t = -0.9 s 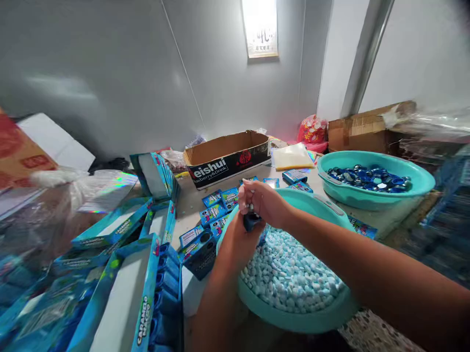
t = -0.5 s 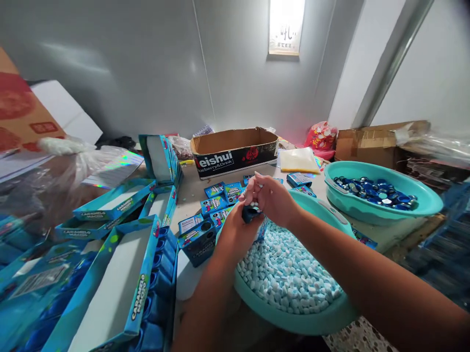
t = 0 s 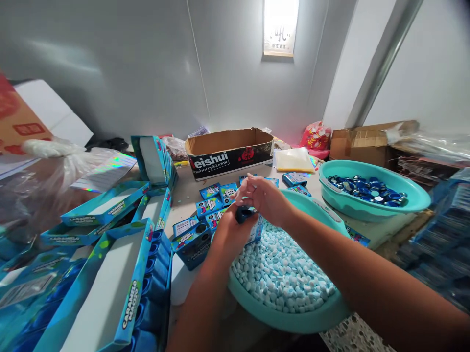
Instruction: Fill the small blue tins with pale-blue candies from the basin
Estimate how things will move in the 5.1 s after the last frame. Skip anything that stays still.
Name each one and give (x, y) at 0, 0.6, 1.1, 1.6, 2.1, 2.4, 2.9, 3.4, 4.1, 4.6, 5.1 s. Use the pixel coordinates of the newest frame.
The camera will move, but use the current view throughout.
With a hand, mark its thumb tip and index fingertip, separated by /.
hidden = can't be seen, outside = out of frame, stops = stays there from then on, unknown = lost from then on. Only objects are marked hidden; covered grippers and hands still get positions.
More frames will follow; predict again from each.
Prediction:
small blue candy tin: (249, 221) (249, 219) (244, 219) (242, 217) (239, 217) (240, 219) (241, 218) stops
left hand: (257, 212)/(254, 204) (259, 212)/(254, 201) (245, 206)/(242, 200) (248, 207)/(237, 196) (250, 208)/(242, 198) (247, 213)/(247, 207) (252, 207)/(246, 201) (253, 210)/(249, 202) (256, 212)/(243, 206) (255, 217)/(234, 201) (252, 212)/(231, 193)
right hand: (248, 174)/(244, 191) (244, 178)/(241, 197) (251, 172)/(253, 187) (245, 197)/(247, 200) (238, 202)/(247, 210) (235, 203)/(245, 211) (233, 192)/(242, 205) (231, 194)/(235, 212) (234, 185)/(235, 209) (228, 196)/(232, 217) (240, 184)/(234, 198)

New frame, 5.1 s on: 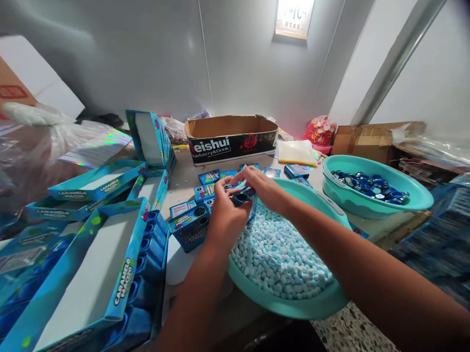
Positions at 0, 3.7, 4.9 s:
small blue candy tin: (242, 202) (244, 203) (254, 210)
left hand: (253, 201)/(232, 180) (255, 199)/(247, 185) (264, 207)/(262, 203)

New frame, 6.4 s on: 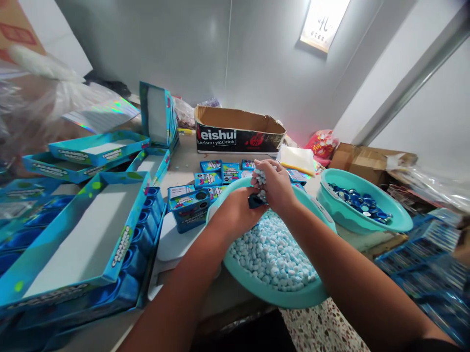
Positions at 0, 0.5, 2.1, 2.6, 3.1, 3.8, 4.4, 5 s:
left hand: (268, 205)/(266, 196) (265, 203)/(264, 194) (268, 213)/(255, 213) (266, 210)/(256, 211) (261, 207)/(256, 205) (261, 205)/(257, 197) (259, 204)/(253, 193) (258, 204)/(254, 197)

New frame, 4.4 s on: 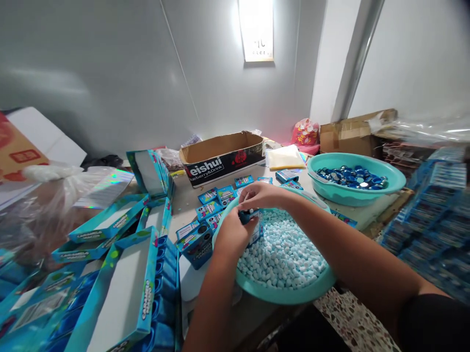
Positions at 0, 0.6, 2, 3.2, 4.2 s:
small blue candy tin: (198, 246) (198, 246) (235, 210) stops
left hand: (255, 216)/(248, 208) (254, 217)/(249, 212) (230, 214)/(237, 193) (231, 213)/(238, 198) (230, 213)/(244, 201)
right hand: (239, 213)/(241, 206) (239, 211)/(238, 210) (236, 190)/(233, 197) (237, 206)/(236, 206) (235, 205)/(236, 204)

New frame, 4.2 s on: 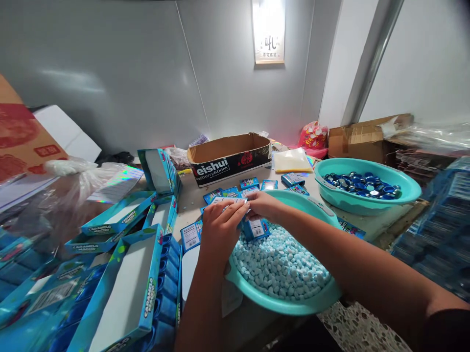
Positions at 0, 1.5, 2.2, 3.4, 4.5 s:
small blue candy tin: (236, 212) (236, 217) (239, 219) (238, 216) (215, 211)
left hand: (234, 216)/(248, 205) (235, 216)/(242, 200) (235, 221)/(250, 205) (232, 217)/(244, 203) (221, 212)/(211, 194)
right hand: (240, 207)/(240, 207) (242, 207)/(241, 211) (243, 210)/(241, 212) (240, 203)/(236, 205) (247, 199)/(245, 203)

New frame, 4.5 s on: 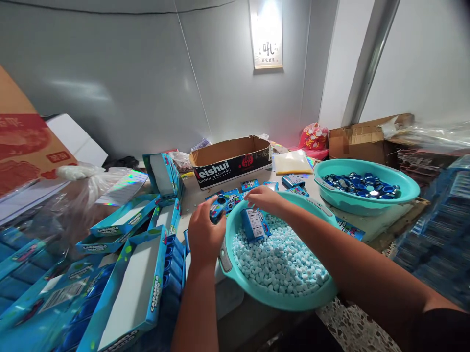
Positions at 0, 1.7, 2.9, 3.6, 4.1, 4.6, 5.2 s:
small blue candy tin: (255, 223) (261, 210) (255, 220) (245, 213) hidden hidden hidden
small blue candy tin: (217, 211) (207, 247) hidden (233, 213) (237, 213) (239, 216) (231, 214)
left hand: (222, 212)/(213, 195) (279, 241)/(255, 215) unknown
right hand: (247, 200)/(246, 204) (262, 214)/(265, 214) (233, 203)/(239, 213) (240, 197)/(226, 207) (239, 196)/(226, 205) (239, 199)/(227, 208) (242, 197)/(234, 207)

